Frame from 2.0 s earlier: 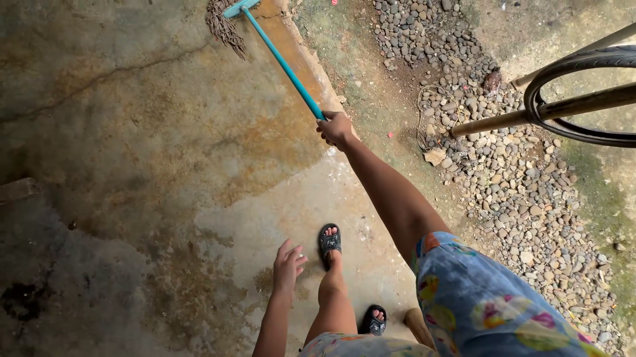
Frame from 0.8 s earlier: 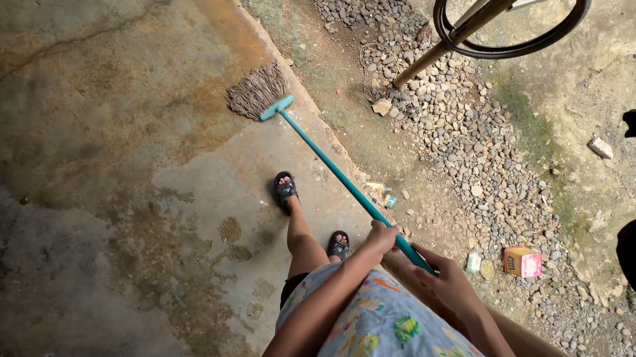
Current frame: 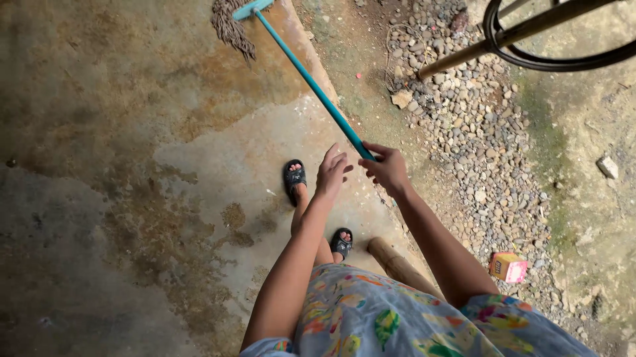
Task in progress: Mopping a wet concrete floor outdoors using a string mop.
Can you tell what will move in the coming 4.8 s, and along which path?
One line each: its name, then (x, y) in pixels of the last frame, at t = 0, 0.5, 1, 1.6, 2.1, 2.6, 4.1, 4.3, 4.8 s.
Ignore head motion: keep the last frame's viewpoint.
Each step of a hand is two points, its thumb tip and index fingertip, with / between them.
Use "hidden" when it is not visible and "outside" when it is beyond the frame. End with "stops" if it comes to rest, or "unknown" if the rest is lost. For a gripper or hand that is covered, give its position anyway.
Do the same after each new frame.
string mop with teal handle: (303, 72) (250, 5) (267, 44) (346, 112) (379, 167) (369, 157) (322, 88) (337, 120) (376, 212)
left hand: (345, 158)/(337, 143) (275, 210)/(270, 201) (290, 188)/(287, 176) (387, 204)/(385, 173) (429, 257)/(432, 246) (420, 238)/(424, 231) (337, 186)/(336, 161) (362, 210)/(367, 181) (412, 292)/(413, 278)
right hand: (361, 162)/(363, 143) (287, 80)/(291, 63) (316, 117)/(316, 107) (402, 201)/(401, 186) (449, 284)/(450, 265) (439, 265)/(441, 247) (344, 161)/(346, 154) (365, 195)/(366, 183) (434, 320)/(423, 305)

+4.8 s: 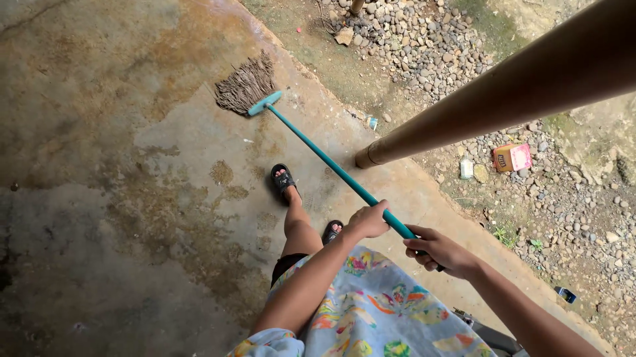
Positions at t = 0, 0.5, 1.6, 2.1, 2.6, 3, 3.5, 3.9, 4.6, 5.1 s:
string mop with teal handle: (325, 158) (276, 135) (248, 104) (292, 163) (315, 183) (342, 193) (334, 181) (321, 156) (262, 87) (285, 129)
left hand: (388, 226)/(387, 212) (320, 199)/(305, 167) (297, 204)/(282, 183) (350, 231)/(337, 197) (360, 246)/(360, 222) (369, 241)/(373, 216) (387, 258)/(385, 224) (365, 228)/(363, 205) (308, 218)/(301, 194) (328, 222)/(324, 193)
right hand: (407, 242)/(397, 232) (325, 211)/(321, 203) (290, 157)/(289, 146) (358, 239)/(355, 223) (374, 266)/(369, 248) (424, 309)/(420, 284) (413, 282)/(408, 259) (389, 242)/(386, 226) (296, 137)/(299, 140) (332, 187)/(329, 186)

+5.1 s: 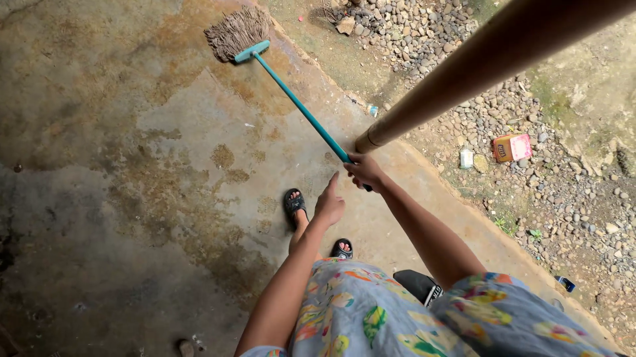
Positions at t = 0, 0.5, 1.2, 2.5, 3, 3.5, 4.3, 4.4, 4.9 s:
string mop with teal handle: (298, 103) (338, 166) (307, 88) (335, 137) (293, 66) (300, 82) (308, 102) (303, 98) (315, 111)
left hand: (339, 201)/(335, 172) (393, 234)/(397, 208) (350, 212)/(343, 183) (380, 214)/(377, 185) (336, 218)/(329, 191) (342, 176)/(331, 163) (343, 128)/(343, 133) (340, 128)/(339, 133) (359, 153)/(350, 154)
right hand: (345, 164)/(341, 163) (414, 244)/(407, 229) (355, 143)/(354, 146) (401, 206)/(396, 193) (343, 116)/(341, 115) (354, 141)/(350, 139) (364, 148)/(354, 147) (361, 149)/(350, 146) (383, 178)/(372, 172)

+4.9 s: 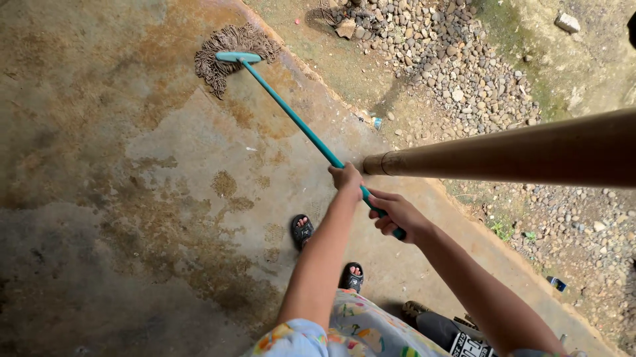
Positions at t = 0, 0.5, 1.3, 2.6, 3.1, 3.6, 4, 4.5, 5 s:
string mop with teal handle: (299, 122) (299, 129) (297, 131) (323, 225) (331, 209) (305, 147) (242, 54) (255, 87) (324, 169)
left hand: (347, 164)/(337, 163) (352, 172)/(344, 173) (329, 183)/(328, 173) (366, 225)/(338, 216) (370, 234)/(348, 223) (336, 214)/(327, 202) (285, 272)/(278, 262) (306, 233)/(299, 222) (389, 210)/(380, 207)
right hand: (372, 199)/(361, 189) (375, 212)/(365, 200) (359, 205)/(353, 194) outside/(417, 354) (413, 324)/(402, 301) (356, 223)/(349, 215) (292, 131)/(291, 132) (316, 169)/(309, 143) (415, 266)/(400, 235)

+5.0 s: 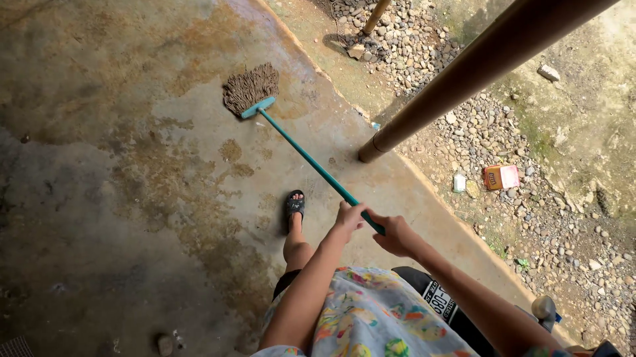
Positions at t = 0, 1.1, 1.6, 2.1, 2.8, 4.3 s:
string mop with teal handle: (307, 157) (245, 69) (247, 83) (292, 164) (280, 159) (287, 186)
left hand: (361, 200)/(355, 201) (261, 214)/(261, 211) (266, 212)/(264, 207) (340, 204)/(339, 203) (338, 209)/(331, 202) (352, 220)/(353, 223)
right hand: (378, 236)/(365, 209) (287, 121)/(285, 105) (287, 129)/(288, 130) (367, 235)/(351, 212) (349, 220)/(339, 200) (372, 257)/(357, 232)

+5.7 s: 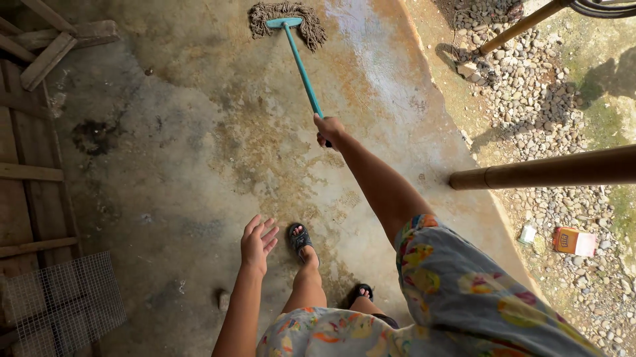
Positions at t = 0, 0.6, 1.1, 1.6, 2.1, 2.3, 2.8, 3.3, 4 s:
string mop with teal handle: (303, 74) (331, 178) (359, 236) (330, 190) (295, 100) (290, 86) (307, 136) (349, 229) (342, 216)
left hand: (260, 225)/(259, 215) (348, 246)/(347, 237) (421, 287)/(427, 299) (347, 256)/(347, 246) (275, 285)/(276, 276) (263, 295)/(263, 286) (301, 269)/(302, 260) (395, 296)/(392, 290) (369, 282)/(369, 272)
right hand: (315, 114)/(320, 128) (362, 240)/(361, 241) (433, 338)/(423, 322) (375, 258)/(372, 251) (321, 151)/(324, 157) (312, 132)/(315, 139) (336, 196)/(336, 199) (409, 329)/(402, 319) (391, 282)/(388, 268)

